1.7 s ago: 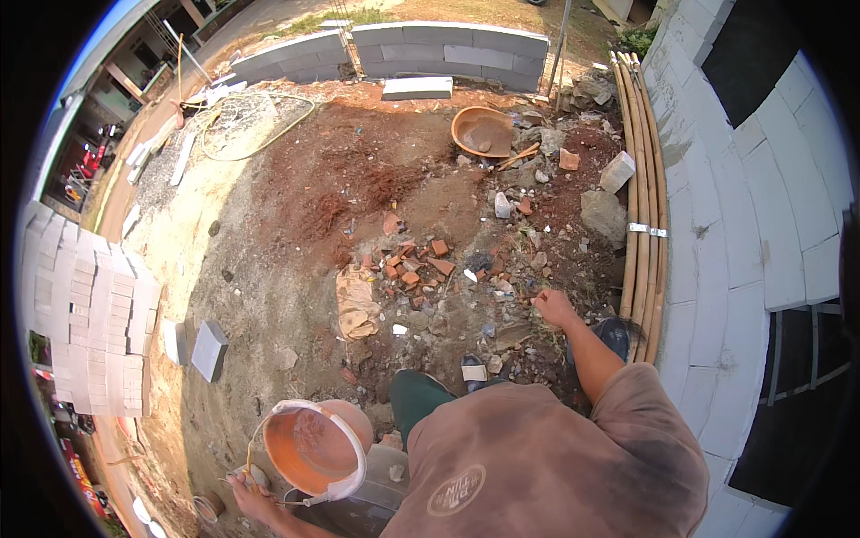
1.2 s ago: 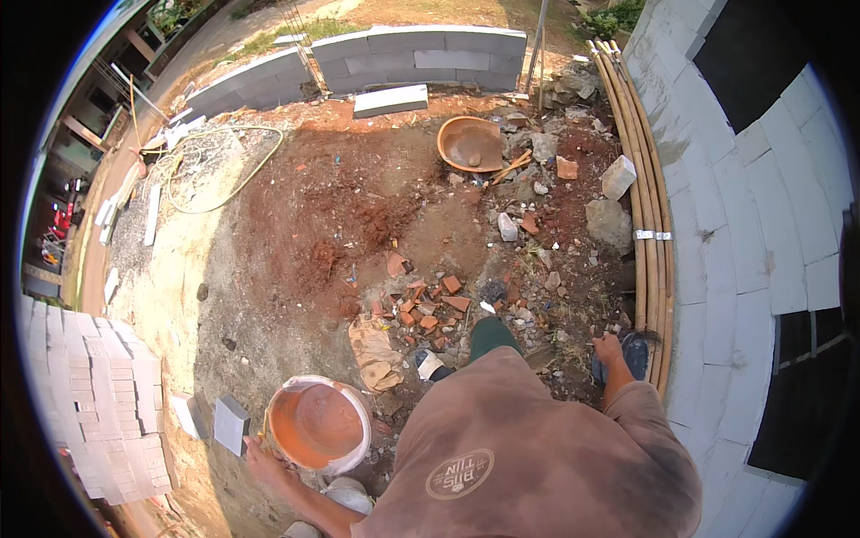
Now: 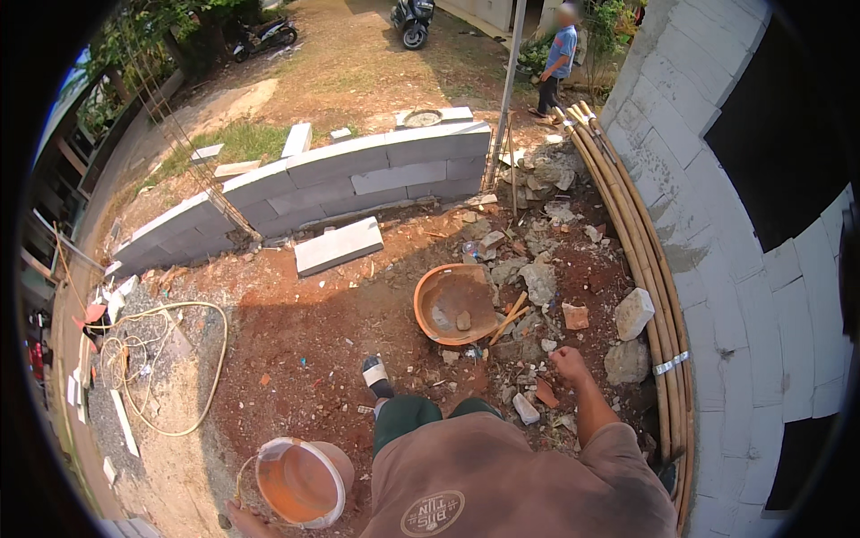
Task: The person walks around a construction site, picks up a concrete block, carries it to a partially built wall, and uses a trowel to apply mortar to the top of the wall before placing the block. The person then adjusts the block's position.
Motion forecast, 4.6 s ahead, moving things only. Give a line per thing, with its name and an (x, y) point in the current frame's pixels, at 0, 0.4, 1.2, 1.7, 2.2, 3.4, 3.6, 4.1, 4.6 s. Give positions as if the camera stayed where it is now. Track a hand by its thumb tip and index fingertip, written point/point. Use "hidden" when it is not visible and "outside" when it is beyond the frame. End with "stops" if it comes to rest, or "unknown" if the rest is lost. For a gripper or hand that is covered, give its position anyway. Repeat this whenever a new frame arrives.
orange bucket with white-stained rim: (304, 482) (264, 355) (275, 199) (288, 160) (309, 135) (341, 97) (344, 91) (356, 97) (369, 107)
left hand: (222, 501)/(234, 500) (214, 350)/(224, 359) (237, 188)/(241, 191) (256, 144)/(260, 147) (265, 115)/(267, 121) (316, 93)/(314, 93) (311, 79)/(306, 81) (325, 113)/(326, 117) (341, 117)/(341, 118)
right hand: (552, 354)/(557, 359) (540, 361)/(541, 370) (400, 172)/(407, 177) (432, 219)/(433, 226) (434, 184)/(438, 191) (325, 91)/(329, 96) (323, 85)/(325, 89) (335, 78)/(336, 84) (362, 89)/(362, 94)

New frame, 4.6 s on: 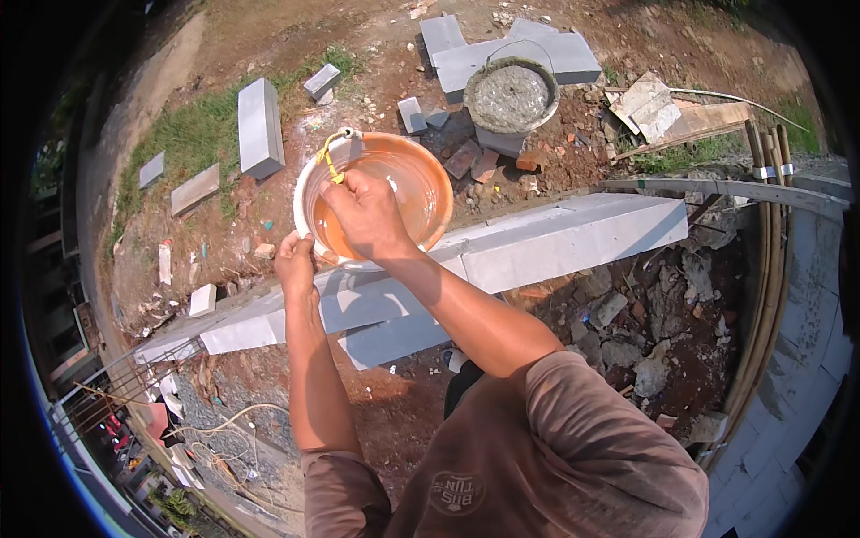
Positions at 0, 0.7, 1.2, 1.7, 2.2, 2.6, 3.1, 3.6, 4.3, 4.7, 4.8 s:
orange bucket with white-stained rim: (379, 198) (377, 188) (394, 181) (402, 197) (427, 189) (562, 364) (593, 415) (636, 378) (683, 311) (641, 352) (639, 357)
left hand: (308, 236)/(309, 232) (316, 239)/(318, 234) (340, 226)/(343, 221) (345, 248)/(349, 249) (330, 273)/(334, 267) (317, 345)/(306, 319) (466, 374)/(480, 354) (582, 378)/(580, 374) (633, 321)/(631, 320) (594, 361)/(593, 358) (595, 367)/(593, 365)
right hand: (329, 186)/(339, 205) (327, 184)/(335, 194) (351, 174)/(366, 185) (356, 195)/(363, 205) (348, 200)/(359, 214) (417, 396)/(406, 360) (595, 512)/(585, 495) (670, 383)/(663, 378) (694, 350)/(688, 356) (661, 372)/(657, 374) (661, 372)/(656, 380)

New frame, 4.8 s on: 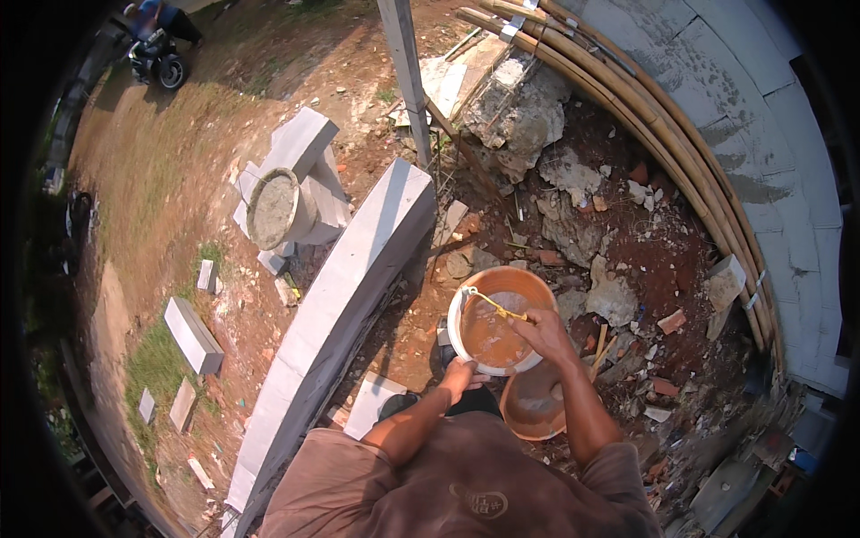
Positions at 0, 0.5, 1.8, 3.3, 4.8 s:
orange bucket with white-stained rim: (503, 320) (511, 209) (501, 221) (501, 195) (323, 536)
left hand: (477, 359)/(480, 357) (500, 245)/(502, 244) (494, 254)/(495, 255) (496, 240)/(502, 241) (367, 418)/(371, 414)
right hand: (514, 321)/(527, 329) (547, 186)/(555, 200) (517, 207)/(530, 217) (515, 193)/(530, 201) (468, 381)/(483, 388)

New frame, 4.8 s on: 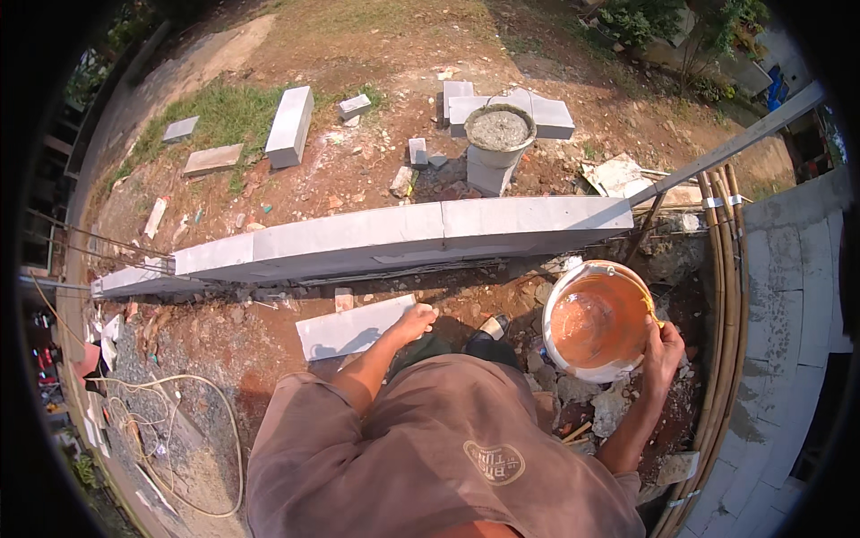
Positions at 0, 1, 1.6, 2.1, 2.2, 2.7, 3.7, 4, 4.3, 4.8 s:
orange bucket with white-stained rim: (598, 320) (317, 121) (387, 187) (378, 214) (378, 214) hidden hidden hidden hidden hidden
left hand: (440, 317)/(435, 319) (404, 480)/(411, 481) (438, 491)/(436, 495) (476, 470)/(481, 475) (473, 468)/(479, 473) (465, 464)/(477, 461) (428, 460)/(435, 451) (433, 438)/(440, 433) (451, 410)/(454, 409) (469, 452)/(474, 444)
right hand: (651, 320)/(647, 333) (414, 113)/(420, 121) (444, 186)/(450, 191) (437, 198)/(444, 199) (414, 196)/(422, 197) (210, 240)/(218, 229) (257, 376)/(255, 368) (261, 434)/(261, 428) (293, 418)/(291, 412) (297, 439)/(295, 435)

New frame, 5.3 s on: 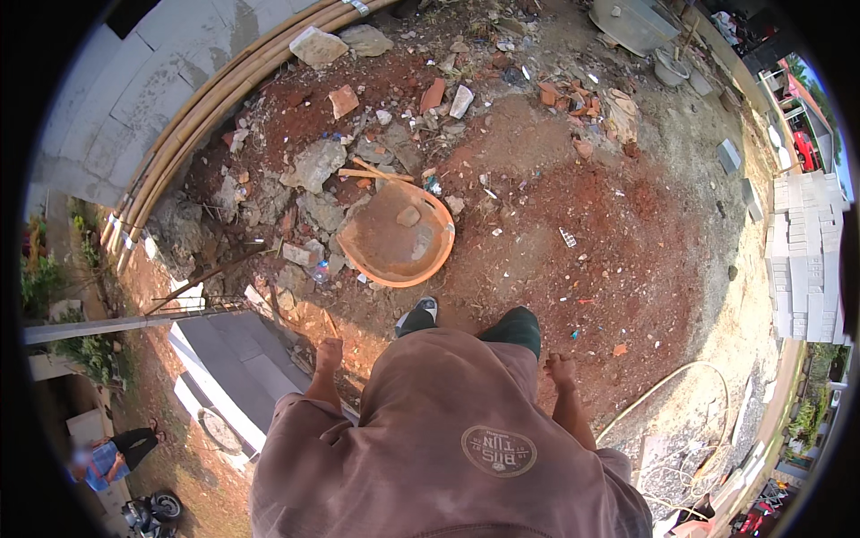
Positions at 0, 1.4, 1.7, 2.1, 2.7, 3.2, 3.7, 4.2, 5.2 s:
left hand: (334, 345)/(332, 340) (493, 142)/(486, 147) (491, 154)/(482, 161) (567, 27)/(560, 29) (662, 76)/(652, 77) (616, 46)/(606, 47) (636, 71)/(628, 72) (648, 84)/(645, 87) (736, 78)/(730, 77)
right hand: (551, 353)/(548, 358) (624, 225)/(621, 234) (665, 169)/(662, 176) (666, 264)/(659, 274) (778, 85)/(757, 85) (713, 192)/(708, 200) (724, 176)/(720, 182) (725, 225)/(723, 233) (762, 187)/(761, 188)

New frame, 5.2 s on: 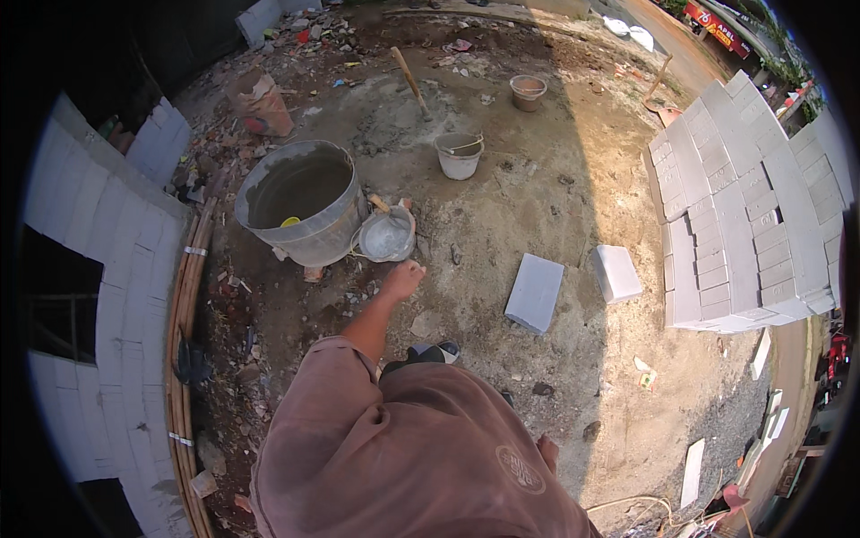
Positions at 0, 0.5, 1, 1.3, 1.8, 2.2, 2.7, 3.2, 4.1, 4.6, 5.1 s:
grey mortar bucket with trowel: (386, 234) (386, 234) (386, 234) (386, 234) (386, 234) (386, 234) (397, 239) (416, 290) (459, 430) (461, 449) (538, 465)
left hand: (419, 273)/(413, 275) (374, 367)/(367, 373) (384, 329)/(380, 333) (344, 349)/(334, 351) (329, 227)/(320, 216) (333, 232)/(327, 224) (304, 249)/(301, 236) (264, 281)/(262, 278) (441, 185)/(434, 183) (512, 198)/(506, 193) (707, 347)/(703, 341)
right hand: (545, 430)/(539, 437) (582, 420)/(576, 427) (555, 404)/(554, 413) (569, 370)/(567, 380) (390, 288)/(398, 294) (350, 270)/(365, 264) (386, 244)/(392, 255) (430, 284)/(431, 298) (460, 461)/(451, 450) (433, 514)/(419, 498) outside

